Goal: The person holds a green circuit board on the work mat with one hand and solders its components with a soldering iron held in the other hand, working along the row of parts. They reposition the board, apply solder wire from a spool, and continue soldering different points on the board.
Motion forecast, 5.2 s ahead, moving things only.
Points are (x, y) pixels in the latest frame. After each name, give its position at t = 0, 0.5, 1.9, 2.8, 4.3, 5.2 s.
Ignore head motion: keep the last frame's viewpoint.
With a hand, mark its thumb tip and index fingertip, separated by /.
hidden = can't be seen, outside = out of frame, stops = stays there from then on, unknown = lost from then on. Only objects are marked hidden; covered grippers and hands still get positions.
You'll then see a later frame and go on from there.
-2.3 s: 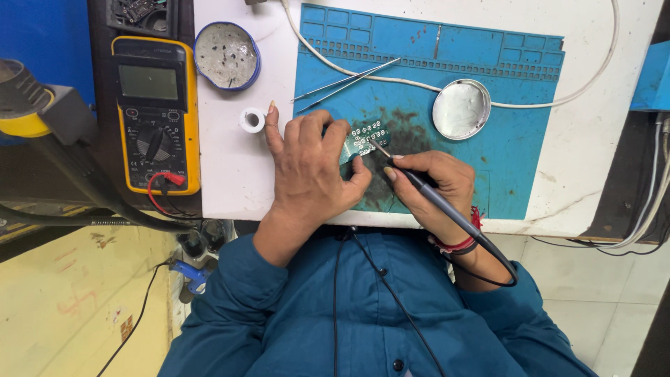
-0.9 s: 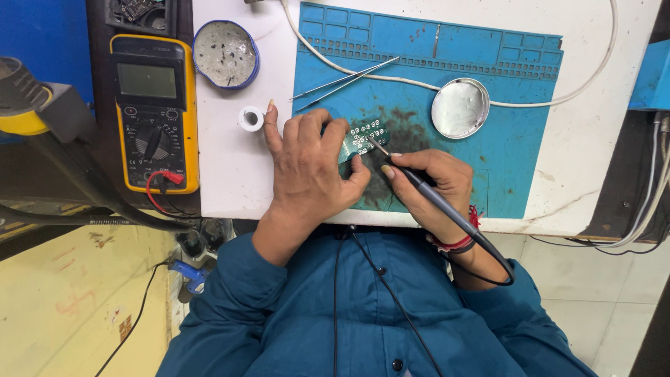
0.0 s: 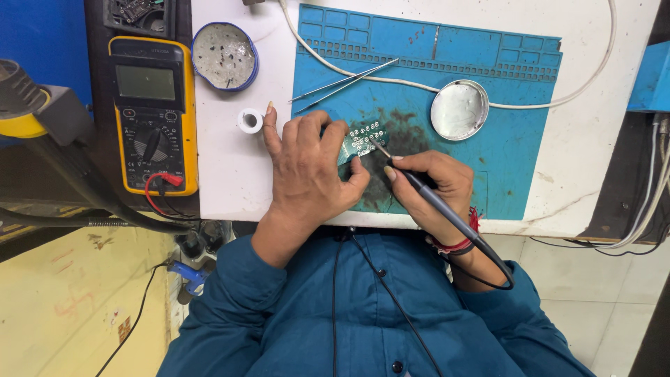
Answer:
right hand: (390, 171)/(396, 160) (393, 170)/(398, 161) (396, 176)/(400, 168) (393, 178)/(398, 170) (397, 178)/(402, 170) (405, 170)/(410, 167)

